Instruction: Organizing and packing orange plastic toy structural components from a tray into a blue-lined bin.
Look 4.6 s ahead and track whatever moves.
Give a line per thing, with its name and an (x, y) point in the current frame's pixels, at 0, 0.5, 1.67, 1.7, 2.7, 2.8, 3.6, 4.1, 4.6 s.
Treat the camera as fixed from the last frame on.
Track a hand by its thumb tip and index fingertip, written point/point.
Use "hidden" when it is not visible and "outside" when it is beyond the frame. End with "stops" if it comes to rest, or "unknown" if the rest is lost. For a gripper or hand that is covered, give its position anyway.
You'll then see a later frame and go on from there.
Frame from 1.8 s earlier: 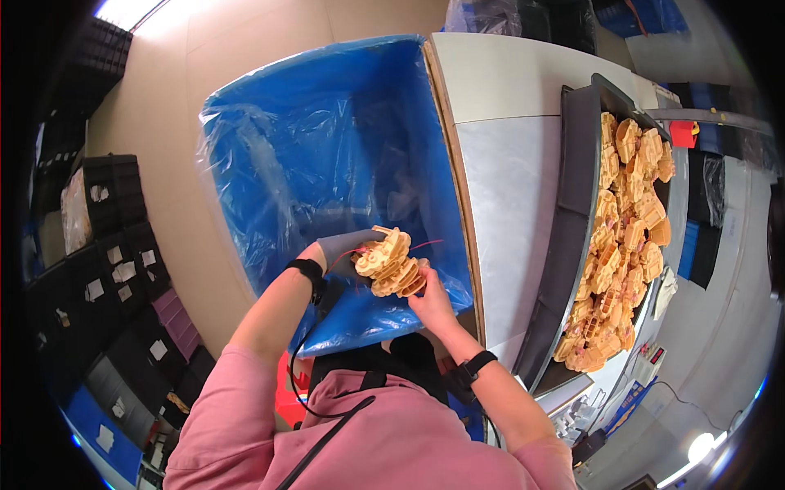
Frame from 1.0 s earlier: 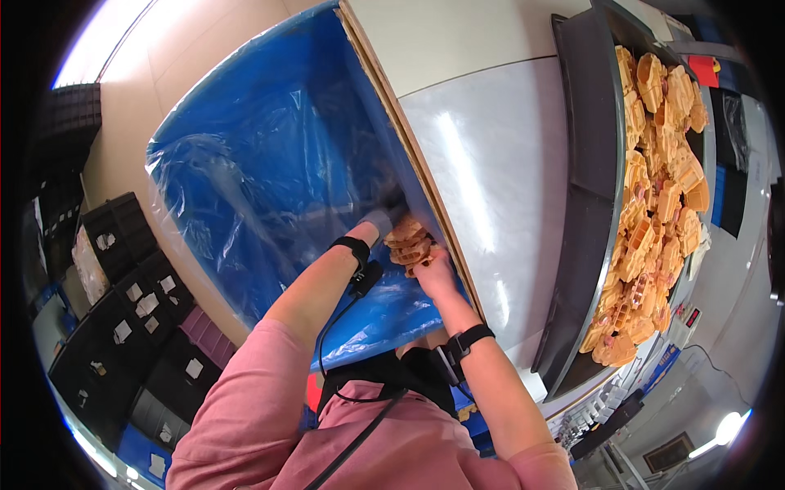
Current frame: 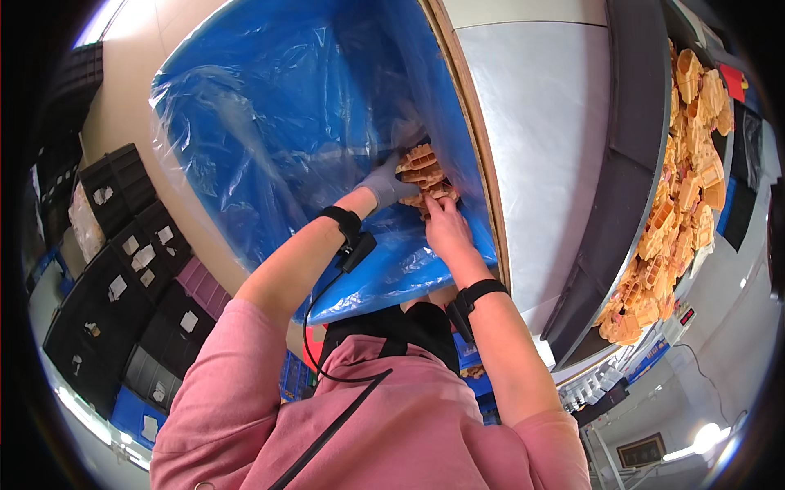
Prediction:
stack of orange plastic toy parts: (426, 179) (427, 183) (428, 176) (429, 176) (429, 170) (431, 168) (436, 184) (430, 190) (437, 193)
left hand: (419, 191)/(402, 152) (414, 204)/(403, 152) (432, 199)/(393, 157) (432, 198)/(393, 158) (448, 197)/(407, 175) (448, 198)/(406, 175) (425, 169)/(434, 152) (440, 163)/(436, 158) (434, 174)/(441, 162)
right hand: (430, 222)/(429, 196) (431, 229)/(437, 204) (432, 234)/(436, 216) (434, 236)/(435, 219) (443, 230)/(446, 218) (444, 227)/(448, 214) (438, 219)/(434, 196) (432, 209)/(428, 196) (424, 230)/(421, 227)

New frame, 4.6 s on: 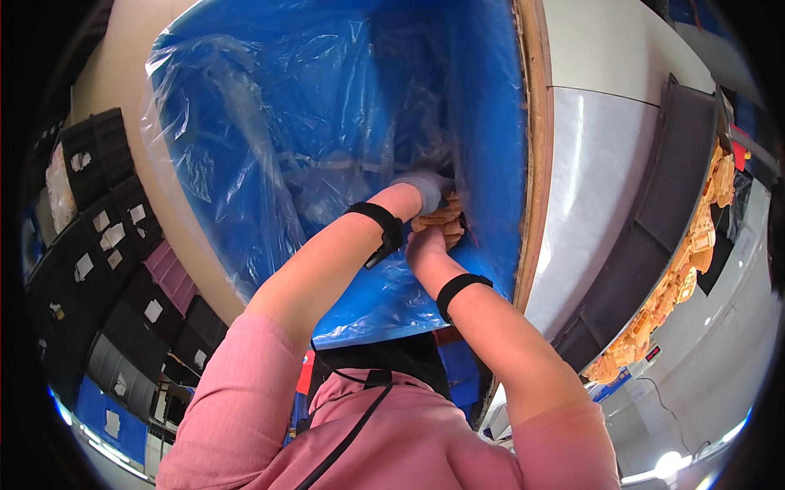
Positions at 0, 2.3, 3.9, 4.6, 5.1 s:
orange plastic toy housing: hidden (571, 393) (592, 375) (600, 398) (592, 397)
orange plastic toy housing: hidden hidden (612, 369) (614, 384) (602, 388)
orange plastic toy housing: hidden hidden hidden (633, 322) (620, 406)
left hand: (443, 202)/(450, 188) (595, 393)/(604, 352) (616, 374)/(608, 341) (625, 374)/(636, 369) (593, 402)/(617, 367)
right hand: (420, 254)/(415, 250) (620, 253)/(630, 240) (649, 365)/(613, 340) (620, 338)/(636, 323) (625, 402)/(633, 402)

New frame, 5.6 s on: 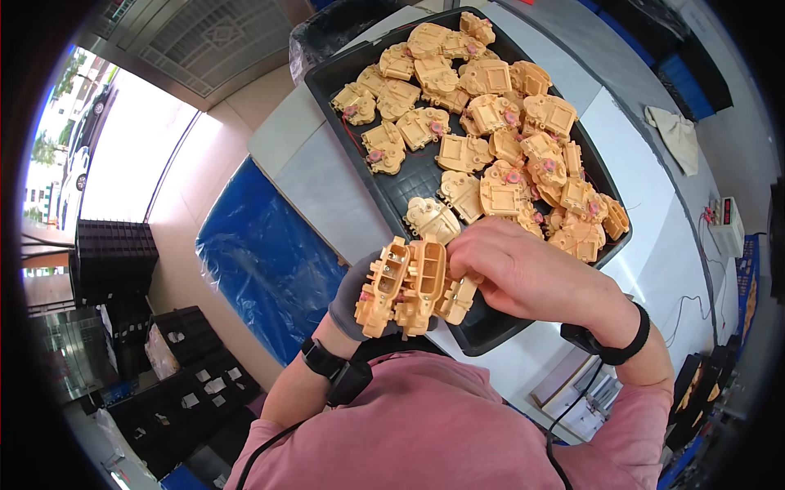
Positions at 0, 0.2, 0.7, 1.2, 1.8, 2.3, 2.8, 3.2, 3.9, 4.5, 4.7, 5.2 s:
orange plastic toy housing: (383, 287) (377, 289) (387, 301) (389, 296) (393, 277) (399, 262) (384, 266) (357, 317) (272, 234) (428, 237) (418, 235) (387, 244)
orange plastic toy housing: (420, 287) (418, 287) (429, 298) (431, 292) (431, 266) (447, 248) (450, 240) (438, 242) (447, 232) (464, 242) (456, 237) (418, 224)
orange plastic toy housing: (457, 294) (456, 270) (470, 286) (473, 290) (464, 249) (479, 251) hidden hidden (465, 268) (467, 276) (464, 268) (443, 229)
left hand: (408, 312)/(408, 253) (403, 307)/(408, 254) (380, 278)/(407, 267) (392, 275)/(410, 256) (377, 247)/(406, 234) (376, 228)/(413, 230) (348, 245)/(378, 237) (332, 286)/(367, 289) (253, 240)/(266, 207) (428, 281)/(416, 244) (424, 257)/(383, 203) (391, 260)/(377, 210)
right hand: (485, 281)/(461, 269) (479, 270)/(458, 230) (480, 278)/(470, 241) (476, 259)/(466, 212) (459, 260)/(469, 219) (459, 273)/(465, 223) (466, 253)/(470, 217) (462, 254)/(462, 202) (467, 251)/(473, 199) (447, 249)/(449, 203) (443, 251)/(445, 196) (428, 249)/(427, 191)

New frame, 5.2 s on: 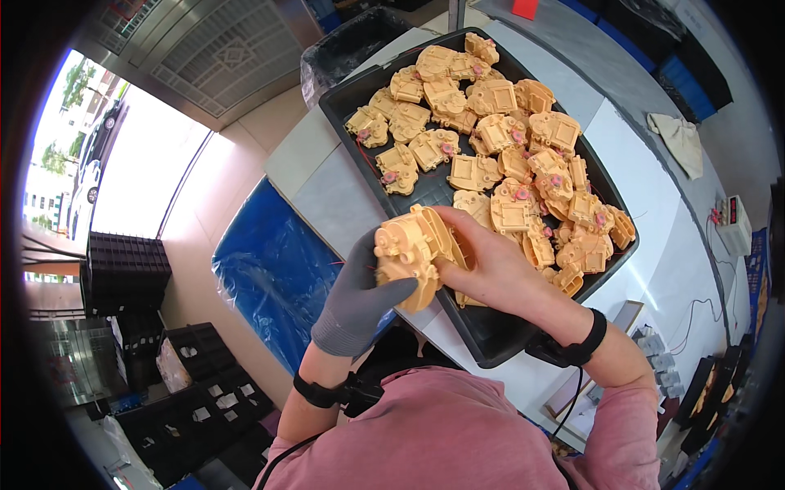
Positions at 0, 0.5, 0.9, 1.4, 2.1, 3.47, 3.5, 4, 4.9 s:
orange plastic toy housing: (404, 262) (377, 242) (372, 242) (377, 243) (391, 238) (366, 281) (367, 282) (333, 306) (273, 331)
orange plastic toy housing: (433, 243) (407, 233) (406, 242) (411, 235) (423, 224) (395, 277) (396, 279) (364, 308) (290, 327)
orange plastic toy housing: (456, 246) (435, 243) (432, 239) (438, 228) (453, 227) (416, 258) (418, 261) (390, 287) (295, 302)
orange plastic toy housing: (552, 175) (552, 175) (552, 175) (552, 175) (552, 175) (552, 175) (552, 175) (544, 171) (287, 292)
left hand: (408, 277)/(393, 230) (370, 236)/(396, 217) (352, 243)/(390, 214) (358, 243)/(399, 217) (375, 244)/(409, 223) (348, 260)/(392, 243) (348, 262)/(392, 246) (323, 275)/(381, 258) (263, 331)/(281, 303)
right hand: (442, 266)/(440, 211) (422, 263)/(422, 204) (432, 257)/(426, 206) (435, 257)/(447, 204) (440, 258)/(457, 199) (420, 296)/(430, 242) (421, 298)/(430, 244) (539, 190)/(553, 159) (291, 283)/(299, 264)

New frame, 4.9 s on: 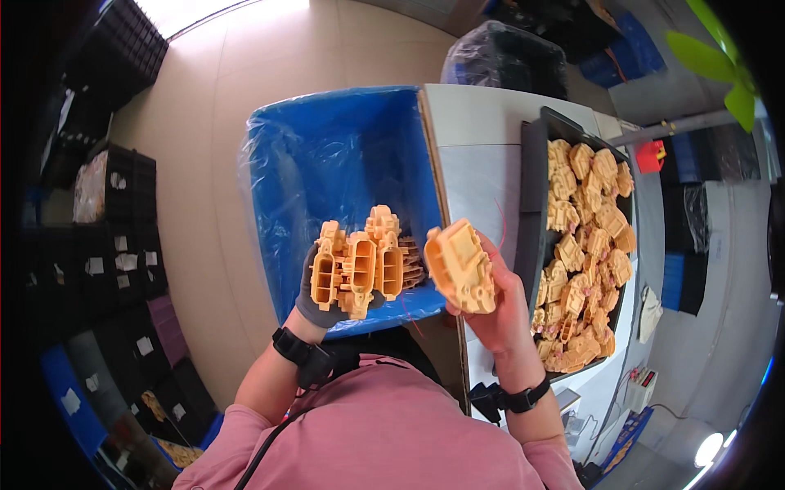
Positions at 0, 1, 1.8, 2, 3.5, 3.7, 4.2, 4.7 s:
orange plastic toy housing: (326, 265) (361, 207) (385, 211) (393, 208) (407, 206) (402, 206) (402, 203) (402, 200)
orange plastic toy housing: (358, 274) (374, 220) (388, 225) (395, 222) (408, 218) (403, 219) stops
orange plastic toy housing: (386, 252) (389, 214) (392, 229) (398, 227) (405, 223) stops
orange plastic toy housing: (461, 266) (391, 230) (396, 240) (398, 239) hidden (388, 232) (393, 235) (395, 237)
left hand: (317, 258)/(356, 237) (360, 226)/(381, 197) (402, 200)/(400, 199) (401, 191)/(397, 191) (402, 210)/(398, 193) (404, 211)/(401, 192) (397, 213)/(398, 193) (392, 227)/(395, 193)
right hand: (483, 263)/(463, 235) (403, 221)/(389, 226) (400, 239)/(399, 241) (401, 239)/(405, 242) (395, 239)/(394, 228) (387, 247)/(396, 224) (397, 244)/(409, 215) (409, 239)/(412, 223)

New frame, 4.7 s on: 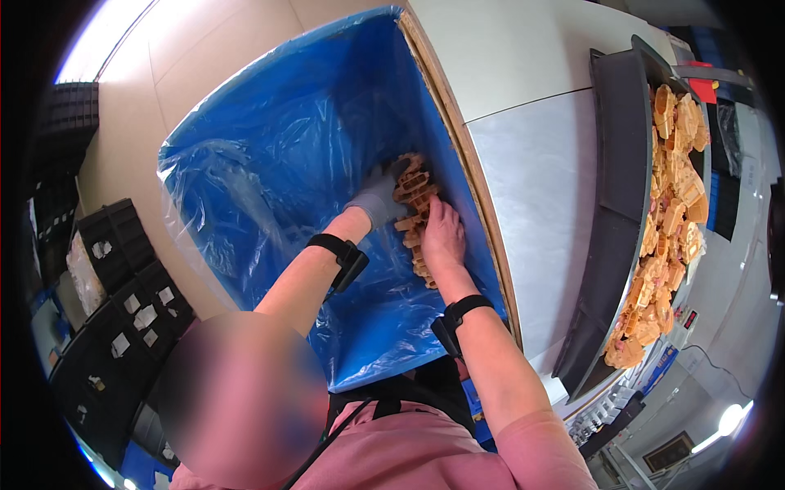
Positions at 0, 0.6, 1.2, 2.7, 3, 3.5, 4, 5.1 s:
orange plastic toy housing: (410, 165) (407, 161) (422, 208) stops
orange plastic toy housing: (415, 183) (410, 178) (429, 226) stops
orange plastic toy housing: (420, 197) (418, 213) (418, 213) hidden hidden hidden hidden hidden
orange plastic toy housing: hidden hidden (664, 207) (606, 340) (617, 344) (625, 365) (616, 366) (535, 354)
orange plastic toy housing: (692, 188) (692, 188) (692, 188) (673, 350) (663, 365) (669, 396) (669, 393) (575, 359)
orange plastic toy housing: hidden hidden hidden (680, 283) (680, 283) (680, 283) (680, 283) (689, 311)
left hand: (406, 210)/(398, 160) (401, 207)/(389, 155) (512, 370)/(501, 307) (625, 306)/(631, 315) (638, 312)/(640, 312) (636, 369)/(646, 327) (628, 362)/(637, 328) (542, 341)/(565, 307)
right hand: (432, 220)/(431, 198) (408, 270)/(411, 226) (656, 219)/(676, 204) (665, 348)/(672, 336) (651, 362)/(654, 345) (632, 400)/(636, 400) (631, 399)/(634, 400) (682, 320)/(688, 289)

